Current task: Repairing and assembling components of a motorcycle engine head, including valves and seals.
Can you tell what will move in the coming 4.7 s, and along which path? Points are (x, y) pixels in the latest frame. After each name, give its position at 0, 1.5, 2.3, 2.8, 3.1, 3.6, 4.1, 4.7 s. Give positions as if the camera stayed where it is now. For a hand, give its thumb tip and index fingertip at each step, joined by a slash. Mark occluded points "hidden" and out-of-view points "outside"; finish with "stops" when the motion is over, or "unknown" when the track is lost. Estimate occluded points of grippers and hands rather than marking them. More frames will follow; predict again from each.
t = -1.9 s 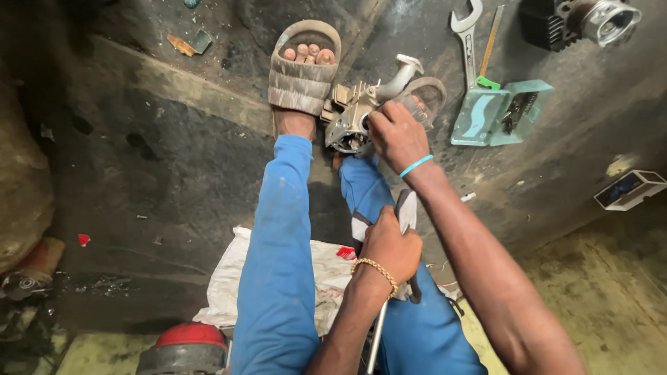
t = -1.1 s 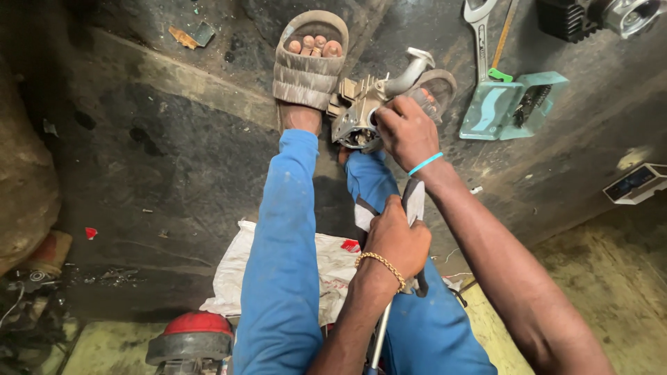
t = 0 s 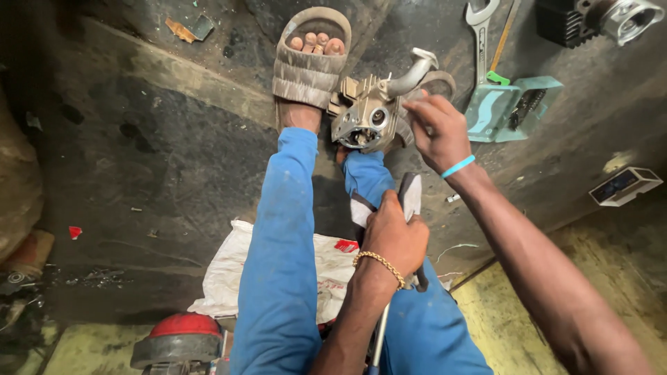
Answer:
blue T-handle socket wrench: (382, 325) (403, 247) (396, 243) (387, 233) (380, 234) (387, 226) (382, 233) (386, 229)
black and white striped rag: (409, 202) (399, 179) (393, 173) (391, 170) (392, 161) (391, 162) (388, 168) (387, 156)
left hand: (417, 217)/(399, 206) (385, 169)/(378, 170) (378, 168)/(378, 174) (377, 158)/(378, 163) (378, 161)/(378, 164) (375, 162)/(375, 164) (371, 156)/(372, 154) (374, 160)/(375, 160)
right hand: (409, 123)/(400, 110) (417, 301)/(425, 284) (405, 289)/(410, 275) (392, 273)/(396, 268) (376, 275)/(382, 273) (383, 273)/(387, 271) stops

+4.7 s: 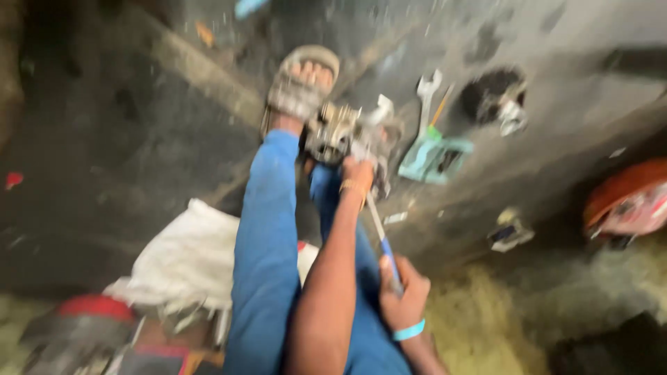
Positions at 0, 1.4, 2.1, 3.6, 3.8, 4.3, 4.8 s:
blue T-handle socket wrench: (377, 223) (444, 257) (435, 180) (423, 216) stops
black and white striped rag: (375, 161) (405, 211) (446, 132) (417, 167) stops
small round valve spring retainer: hidden (376, 165) hidden (382, 195) (380, 195) (380, 192) (391, 208)
metal cylinder head with intake pipe: (336, 133) (336, 133) (336, 133) (348, 159) (346, 158) (343, 155) (351, 163)
left hand: (363, 164)/(363, 164) (466, 264)/(467, 254) (448, 167)/(445, 155) (362, 187)/(377, 177) (361, 187)/(376, 174) (359, 184)/(373, 168) (373, 200)/(391, 183)
right hand: (381, 259)/(383, 259) (405, 253)/(404, 242) (424, 198)/(426, 201) (380, 201)/(384, 191) (375, 199)/(383, 189) (372, 193)/(383, 187) (387, 207)/(387, 201)

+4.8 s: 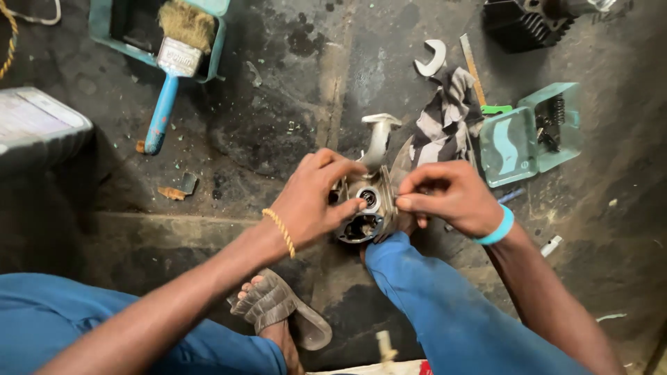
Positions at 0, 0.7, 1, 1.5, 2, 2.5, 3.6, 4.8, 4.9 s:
small round valve spring retainer: (398, 202) (563, 289) (547, 291) (534, 288) (484, 266) (388, 209) hidden (507, 254) (514, 256)
small green-handled blade: (496, 108) (496, 108) (496, 108) (496, 108) (496, 108) (496, 108) (496, 108) (478, 129) (476, 131)
metal cylinder head with intake pipe: (364, 203) (342, 211) stops
left hand: (362, 209)/(363, 175) (542, 303)/(554, 276) (526, 300)/(533, 282) (500, 294)/(503, 268) (461, 273)/(459, 262) (406, 227)/(405, 217) (441, 245)/(440, 230) (502, 259)/(500, 238) (508, 260)/(509, 237)
right hand: (402, 207)/(401, 202) (556, 282)/(549, 264) (536, 285)/(539, 273) (538, 304)/(567, 294) (530, 291)/(554, 276) (502, 185)/(519, 172) (503, 136)/(504, 123) stops

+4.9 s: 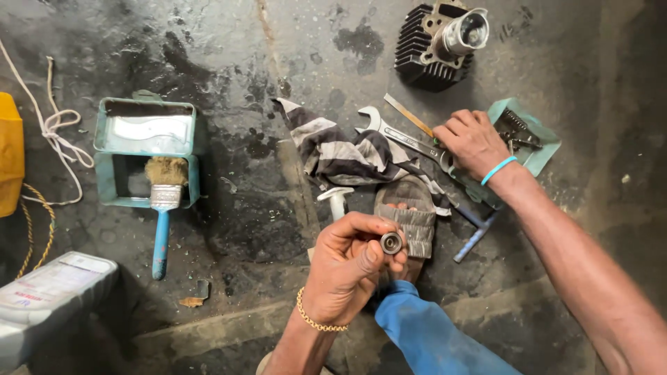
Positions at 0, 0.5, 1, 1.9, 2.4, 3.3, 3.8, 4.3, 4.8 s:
small round valve spring retainer: (392, 243) (387, 246) (392, 253) (398, 253) (419, 234) (418, 238) (412, 246) (408, 242) (380, 217)
small green-handled blade: (437, 142) (452, 132) (437, 267) (433, 264) (485, 239) (488, 257) (490, 268) (481, 268) (473, 210)
left hand: (375, 246)/(387, 228) (369, 247)/(379, 231) (385, 267)/(394, 234) (399, 271)/(400, 243) (413, 249)/(414, 233) (415, 257)/(418, 231) (418, 266)/(415, 234) (404, 258)/(410, 229) (382, 232)/(381, 213)
right hand: (453, 144)/(439, 132) (455, 143)/(450, 132) (449, 278)/(460, 253) (439, 277)/(451, 255) (442, 248)/(455, 227) (440, 246)/(447, 228) (441, 262)/(449, 234) (431, 258)/(443, 226) (435, 209)/(438, 186)

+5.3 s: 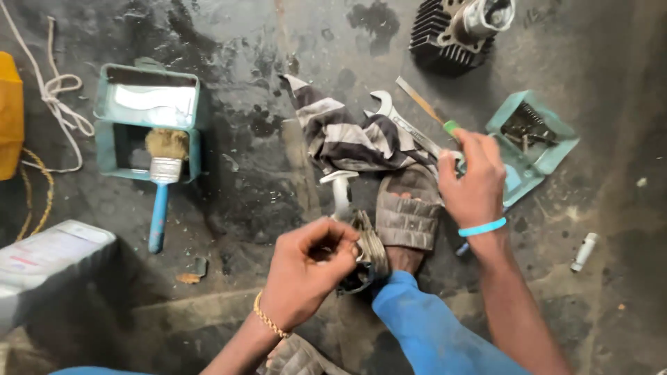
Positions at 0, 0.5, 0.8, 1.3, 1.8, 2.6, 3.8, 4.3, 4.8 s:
blue T-handle socket wrench: (462, 249) (462, 249) (462, 249) (462, 249) (462, 249) (441, 169) hidden hidden outside
black and white striped rag: (346, 135) (346, 135) (346, 135) (346, 135) (346, 135) (406, 71) hidden hidden outside
small round valve spring retainer: (354, 248) (352, 244) (350, 241) (348, 238) (351, 240) (329, 232) stops
small green-handled blade: (451, 128) (445, 105) stops
metal cylinder head with intake pipe: (360, 255) (344, 237) (348, 240) (345, 237) (347, 242) (327, 232) stops
left hand: (352, 240)/(355, 234) (342, 246)/(346, 238) (335, 243)/(342, 231) (345, 257)/(341, 222) (350, 248)/(342, 224) (362, 94)/(354, 73) unknown
right hand: (442, 149)/(452, 130) (376, 218)/(372, 200) (375, 216)/(371, 200) (364, 243)/(352, 226) (361, 240)/(354, 222) (441, 189)/(447, 177) (639, 265)/outside outside outside

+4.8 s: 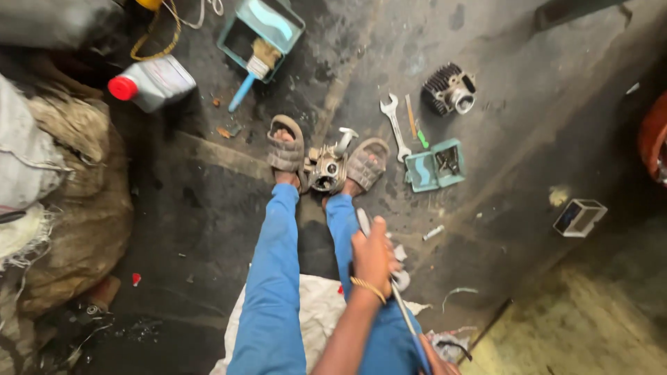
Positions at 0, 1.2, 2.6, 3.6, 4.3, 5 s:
blue T-handle socket wrench: (401, 304) (376, 206) (372, 189) stops
black and white striped rag: (396, 266) (375, 175) (369, 175) stops
left hand: (381, 219)/(382, 242) (371, 171)/(365, 171) (360, 164)/(355, 168) stops
right hand: (425, 368)/(423, 339) (376, 230)/(384, 213) (369, 196)/(375, 188) (367, 193)/(374, 186) (364, 188)/(370, 184) (363, 188)/(369, 187)

